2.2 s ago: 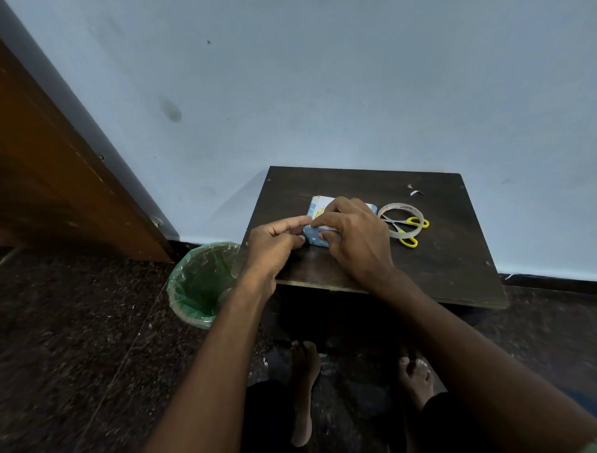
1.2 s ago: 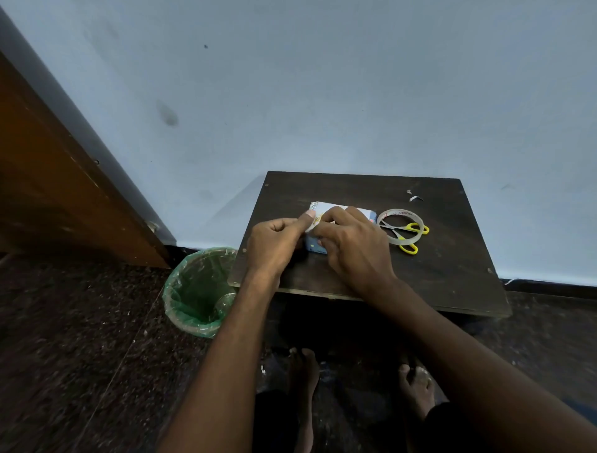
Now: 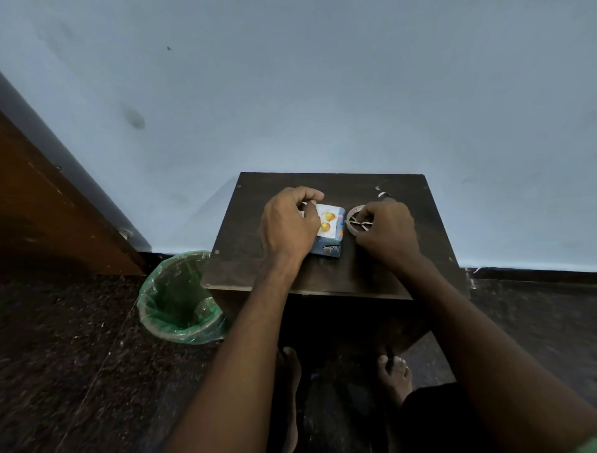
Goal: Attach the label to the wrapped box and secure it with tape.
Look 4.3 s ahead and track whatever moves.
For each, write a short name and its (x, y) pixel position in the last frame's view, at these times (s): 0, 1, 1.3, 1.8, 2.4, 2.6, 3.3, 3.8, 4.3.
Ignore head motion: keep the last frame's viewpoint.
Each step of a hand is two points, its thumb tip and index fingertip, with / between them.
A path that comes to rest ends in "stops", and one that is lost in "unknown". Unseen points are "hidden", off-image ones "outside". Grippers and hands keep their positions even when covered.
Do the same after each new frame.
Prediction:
roll of clear tape: (362, 220) (368, 219) (357, 222) (358, 229) (360, 229) (356, 233) (354, 232) (347, 230) (345, 228)
yellow-handled scissors: (362, 224) (362, 224) (362, 224) hidden hidden hidden (370, 227) (370, 228) (375, 203)
left hand: (308, 204)/(319, 196) (350, 200)/(351, 198) (339, 196)/(341, 197) (340, 198)/(343, 190) (345, 199)/(343, 187) (347, 204)/(346, 187) (347, 209)/(352, 192) (342, 208)/(347, 191) (334, 207)/(340, 189)
right hand: (359, 230)/(358, 227) (375, 204)/(366, 203) (369, 206)/(355, 203) (362, 217)/(350, 219) (359, 213)/(351, 217) (361, 221)/(349, 219) (381, 231)/(377, 226) (381, 236)/(379, 227) (384, 211)/(371, 201)

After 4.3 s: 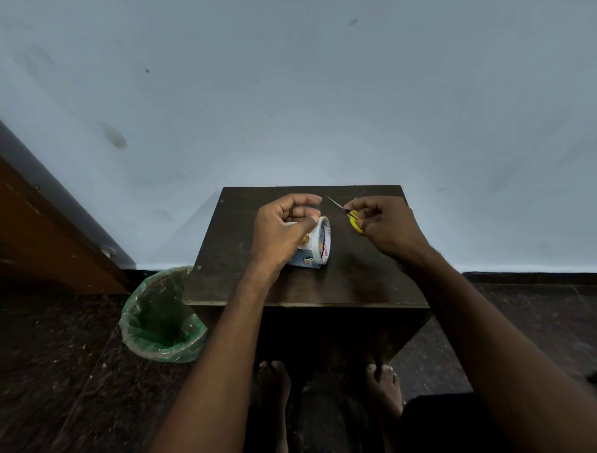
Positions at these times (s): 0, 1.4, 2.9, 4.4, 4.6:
roll of clear tape: (321, 240) (321, 241) (329, 248) (339, 231) (339, 231)
yellow-handled scissors: (350, 215) (342, 223) (355, 255) hidden hidden
left hand: (311, 219)/(316, 202) (306, 225)/(320, 202) (325, 222)/(318, 195) (286, 240)/(310, 229) (293, 244)/(307, 234)
right hand: (360, 222)/(346, 213) (346, 234)/(336, 215) (335, 230)/(330, 228) (328, 233)/(321, 228) (332, 237)/(317, 234)

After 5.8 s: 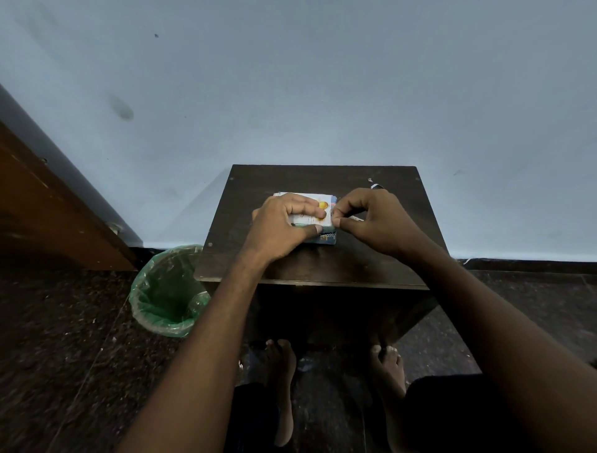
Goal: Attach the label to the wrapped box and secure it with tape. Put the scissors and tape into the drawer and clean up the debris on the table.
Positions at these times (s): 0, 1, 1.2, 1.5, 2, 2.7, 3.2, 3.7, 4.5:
blue wrapped gift box with birthday label: (309, 220) (311, 219) (311, 219) (310, 219) (308, 217) (305, 212) (299, 214) (278, 209) (296, 208)
roll of clear tape: (364, 206) (364, 206) (364, 206) (364, 206) (364, 206) (363, 208) (363, 209) (389, 197) (406, 204)
left hand: (324, 224)/(326, 208) (322, 220)/(324, 215) (322, 221)/(324, 215) (322, 223)/(323, 214) (319, 224)/(318, 202) (303, 238)/(288, 193) (281, 231)/(283, 182) (327, 209)/(344, 196) (378, 253)/(364, 234)
right hand: (338, 221)/(338, 222) (333, 220)/(335, 221) (334, 222)/(337, 217) (326, 221)/(337, 222) (323, 237)/(336, 221) (332, 228)/(347, 211) (365, 230)/(368, 230) (396, 210)/(388, 212) (389, 220)/(389, 222)

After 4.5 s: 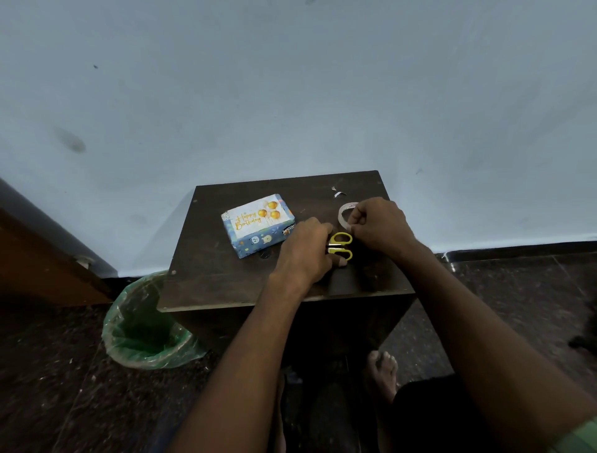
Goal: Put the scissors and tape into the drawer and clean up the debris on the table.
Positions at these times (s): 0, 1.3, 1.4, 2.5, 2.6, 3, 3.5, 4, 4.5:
roll of clear tape: (353, 217) (339, 233) (340, 234) (450, 280) (444, 286) (445, 301) (445, 321) (392, 341) (378, 333)
yellow-handled scissors: (336, 246) (327, 254) (328, 254) (436, 260) (433, 260) (438, 263) (430, 306) (378, 362) (358, 337)
dark wooden cabinet door: (298, 332) (298, 332) (298, 332) (298, 332) (298, 332) (298, 332) (288, 363) (296, 406) (292, 401)
left hand: (344, 262)/(328, 245) (328, 257)/(319, 255) (325, 257)/(318, 255) (390, 324)/(396, 325) (393, 328)/(398, 328) (388, 321)/(398, 312) (393, 331)/(388, 334) (386, 424)/(385, 419) (354, 396)/(345, 386)
right hand: (352, 228)/(352, 231) (331, 252)/(342, 254) (333, 254)/(343, 255) (439, 276)/(434, 283) (436, 275)/(431, 284) (436, 277)/(435, 284) (438, 317)/(436, 324) (391, 364)/(380, 358) (365, 341)/(363, 338)

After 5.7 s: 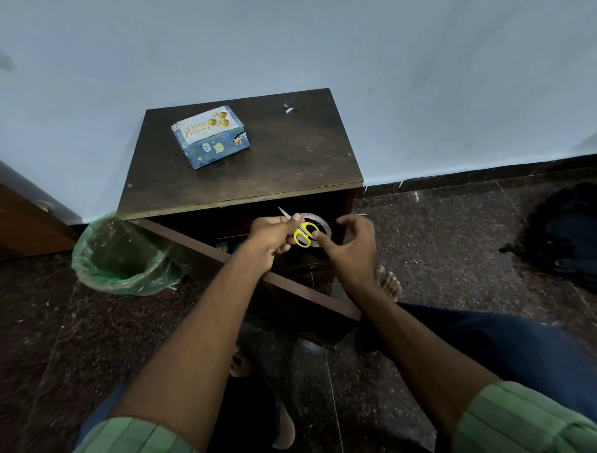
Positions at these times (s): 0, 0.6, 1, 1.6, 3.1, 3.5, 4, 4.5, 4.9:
roll of clear tape: (313, 230) (314, 228) (315, 228) (322, 229) (329, 222) (329, 222) hidden hidden hidden
yellow-handled scissors: (300, 230) (304, 234) (305, 236) (311, 234) (319, 230) hidden hidden hidden hidden
dark wooden cabinet door: (257, 285) (257, 285) (257, 285) (258, 288) (245, 274) (245, 256) (240, 242) (240, 230) (240, 230)
left hand: (300, 216)/(302, 224) (305, 223)/(302, 231) (304, 226)/(300, 230) (294, 255)/(293, 258) (320, 242)/(311, 207) (329, 218)/(308, 178) (328, 210)/(317, 167) (284, 172)/(289, 161) (265, 127)/(272, 115)
right hand: (318, 234)/(336, 225) (316, 241)/(323, 235) (318, 244)/(321, 239) (319, 244)/(325, 241) (376, 217)/(353, 228) (389, 200)/(372, 204) (381, 162)/(362, 173) (309, 164)/(311, 144) (303, 137)/(294, 124)

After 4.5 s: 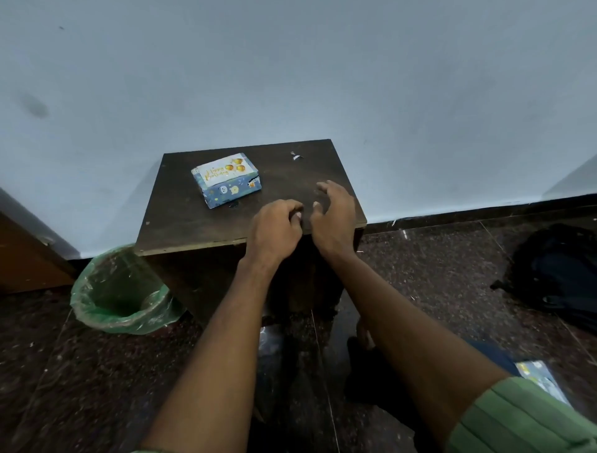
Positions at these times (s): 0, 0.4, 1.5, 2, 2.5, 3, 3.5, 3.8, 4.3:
small paper scraps: (296, 156) (296, 156) (298, 157) (266, 171) (131, 220) (94, 252) hidden hidden hidden
left hand: (296, 213)/(300, 203) (278, 173)/(284, 163) (287, 173)/(293, 165) (247, 180)/(249, 169) (110, 215)/(116, 208) (54, 262)/(59, 256) (72, 253)/(78, 247) (74, 250)/(81, 243) (67, 239)/(74, 232)
right hand: (318, 206)/(319, 188) (310, 181)/(302, 170) (306, 158)/(299, 162) (271, 174)/(272, 174) (139, 223)/(140, 221) (102, 246)/(96, 250) (113, 242)/(113, 240) (114, 237)/(111, 235) (106, 228)/(102, 232)

